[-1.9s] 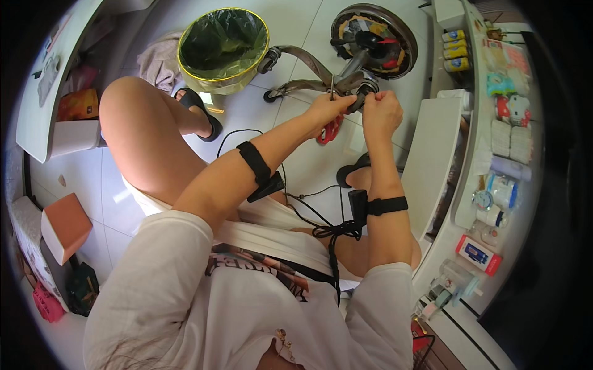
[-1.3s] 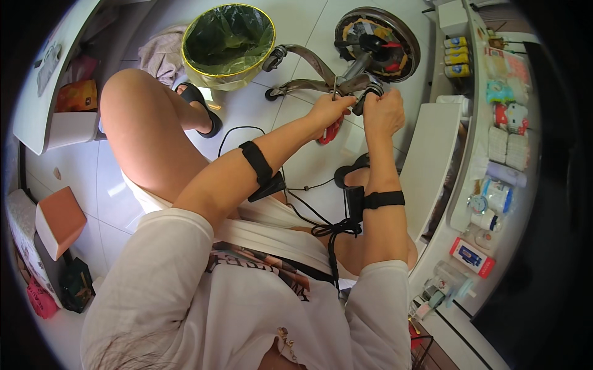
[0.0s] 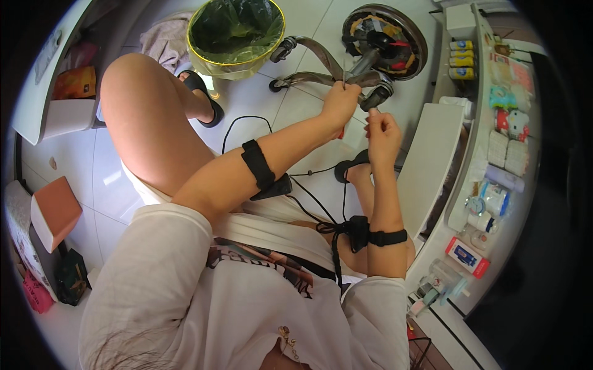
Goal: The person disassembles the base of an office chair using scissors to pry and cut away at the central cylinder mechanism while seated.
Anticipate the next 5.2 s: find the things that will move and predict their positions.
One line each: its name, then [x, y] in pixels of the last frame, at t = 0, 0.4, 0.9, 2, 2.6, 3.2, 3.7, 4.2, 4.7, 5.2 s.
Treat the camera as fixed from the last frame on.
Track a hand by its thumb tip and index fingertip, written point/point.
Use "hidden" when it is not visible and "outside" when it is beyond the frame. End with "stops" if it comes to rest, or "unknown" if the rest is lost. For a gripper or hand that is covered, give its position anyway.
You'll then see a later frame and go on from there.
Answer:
red-handled scissors: [341, 125] [354, 130] [395, 139] [381, 144] [383, 142] [387, 138] [375, 138] [360, 135] stops
round office stool with wheeled metal base: [362, 65] [361, 65] [375, 70] [373, 71] [371, 71] [370, 70] [370, 70] [370, 68] [369, 67] [366, 66]
left hand: [355, 88]/[354, 92] [370, 89]/[374, 103] [377, 91]/[358, 95] [371, 87]/[382, 99] [368, 85]/[382, 96] [368, 86]/[382, 95] [370, 86]/[385, 97] [373, 88]/[388, 103] [377, 91]/[387, 108] [378, 92]/[388, 108]
right hand: [370, 114]/[368, 119] [358, 129]/[360, 117] [383, 139]/[384, 139] [395, 144]/[376, 154] [399, 140]/[375, 148] [399, 133]/[383, 145] [379, 132]/[368, 144] [358, 126]/[348, 135] [368, 122]/[354, 130] [356, 125]/[351, 140]

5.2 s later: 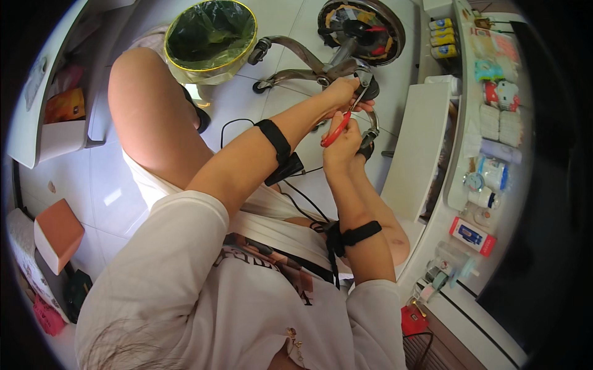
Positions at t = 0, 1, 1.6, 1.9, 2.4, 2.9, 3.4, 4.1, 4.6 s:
red-handled scissors: [344, 120] [333, 119] [357, 103] [364, 115] [362, 131] [349, 129] [341, 123] [380, 129] [377, 127]
left hand: [358, 78]/[370, 93] [372, 100]/[362, 100] [362, 112]/[353, 108] [374, 120]/[358, 113] [355, 100]/[349, 99] [359, 85]/[355, 90] [328, 63]/[329, 73] [224, 38]/[210, 39] [362, 82]/[346, 91]
right hand: [337, 113]/[335, 128] [324, 113]/[335, 111] [337, 109]/[349, 103] [345, 117]/[356, 109] [353, 128]/[352, 136] [342, 132]/[340, 137] [350, 126]/[332, 137] [387, 130]/[368, 134] [378, 125]/[366, 133]

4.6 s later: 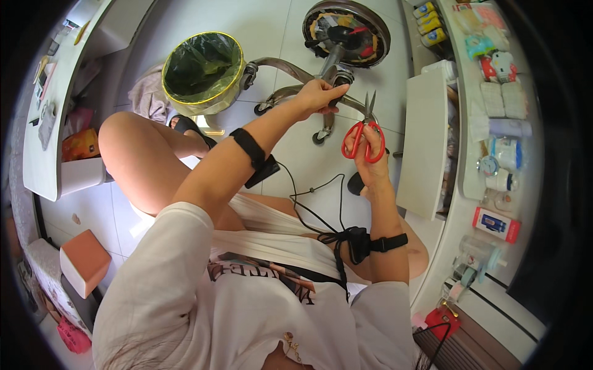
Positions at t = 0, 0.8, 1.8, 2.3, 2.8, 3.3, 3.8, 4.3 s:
red-handled scissors: [367, 128] [357, 138] [353, 135] [334, 131] [333, 131] [363, 122] [385, 108] [377, 101]
left hand: [347, 87]/[336, 98] [342, 83]/[354, 101] [343, 86]/[362, 96] [340, 85]/[358, 95] [344, 88]/[359, 96] [339, 88]/[357, 97] [342, 88]/[347, 98] [343, 89]/[345, 99]
right hand: [367, 126]/[358, 136] [368, 133]/[350, 148] [360, 129]/[349, 145] [327, 127]/[325, 138] [326, 127]/[324, 138] [355, 118]/[355, 130] [362, 107]/[377, 105] [356, 103]/[372, 100]

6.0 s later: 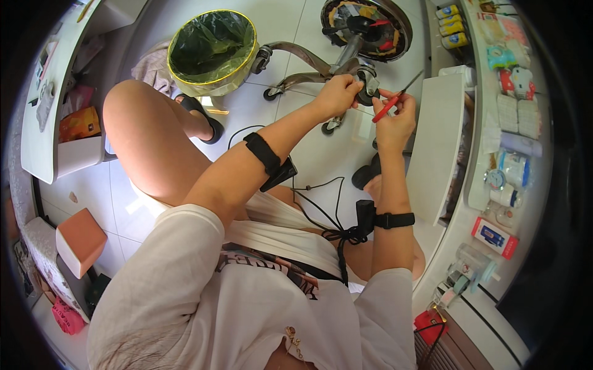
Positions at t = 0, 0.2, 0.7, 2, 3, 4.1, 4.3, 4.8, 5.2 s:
red-handled scissors: [394, 100] [389, 91] [391, 97] [403, 105] [392, 97] [416, 95] [413, 99] [395, 93] [392, 100]
left hand: [362, 84]/[357, 95] [362, 83]/[354, 94] [366, 93]/[355, 86] [362, 74]/[368, 99] [303, 45]/[300, 51] [214, 32]/[206, 34] [260, 29]/[248, 40] [357, 79]/[358, 85] [358, 82]/[353, 81]
right hand: [376, 99]/[393, 94] [380, 98]/[393, 92] [379, 100]/[390, 95] [384, 100]/[397, 102] [375, 89]/[382, 92] [403, 88]/[408, 90] [397, 89]/[403, 93] [377, 91]/[385, 91] [374, 95]/[381, 96]

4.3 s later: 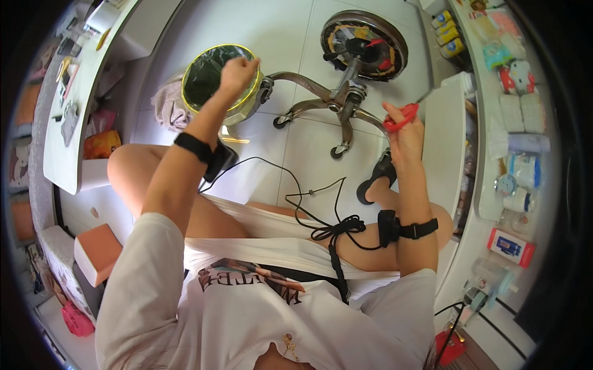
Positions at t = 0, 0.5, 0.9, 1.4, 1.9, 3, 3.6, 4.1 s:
red-handled scissors: [406, 114] [389, 111] [387, 118] stops
left hand: [262, 63]/[252, 73] [351, 102]/[355, 108] [353, 104]/[349, 104] [350, 111]/[346, 108] [349, 107]/[345, 107] [346, 101]/[341, 100] [349, 111]/[345, 103] [359, 122]/[348, 105]
right hand: [388, 106]/[396, 109] [370, 111]/[379, 110] [369, 115]/[377, 116] [369, 114]/[376, 115] [368, 113]/[377, 114] [369, 113]/[376, 117] [367, 116]/[373, 120] [373, 118]/[385, 122]

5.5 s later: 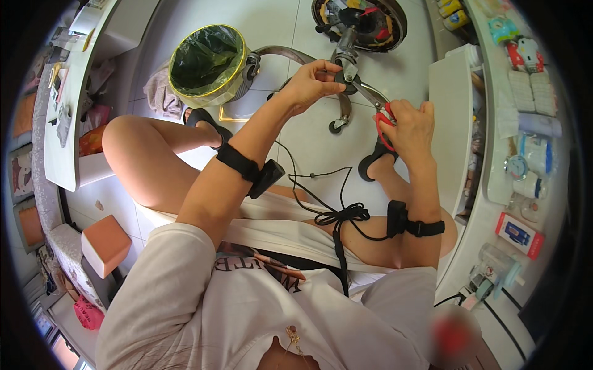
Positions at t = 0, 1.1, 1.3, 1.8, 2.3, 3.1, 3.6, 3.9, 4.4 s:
red-handled scissors: [382, 111] [375, 117] [369, 122] [360, 117] [371, 123] [362, 121] [356, 121] [363, 118] [371, 116]
round office stool with wheeled metal base: [346, 43] [336, 45] [334, 45] stops
left hand: [342, 89]/[340, 72] [351, 85]/[345, 71] [354, 87]/[345, 71] [353, 85]/[345, 71] [349, 84]/[346, 71] [353, 88]/[348, 71] [350, 85]/[349, 71] [348, 80]/[349, 69] [346, 80]/[345, 72]
right hand: [384, 118]/[396, 115] [380, 122]/[393, 122] [367, 123]/[382, 130] [350, 105]/[355, 128] [362, 110]/[363, 133] [355, 104]/[355, 132] [354, 105]/[351, 130] [368, 98]/[357, 120] [366, 101]/[364, 125]

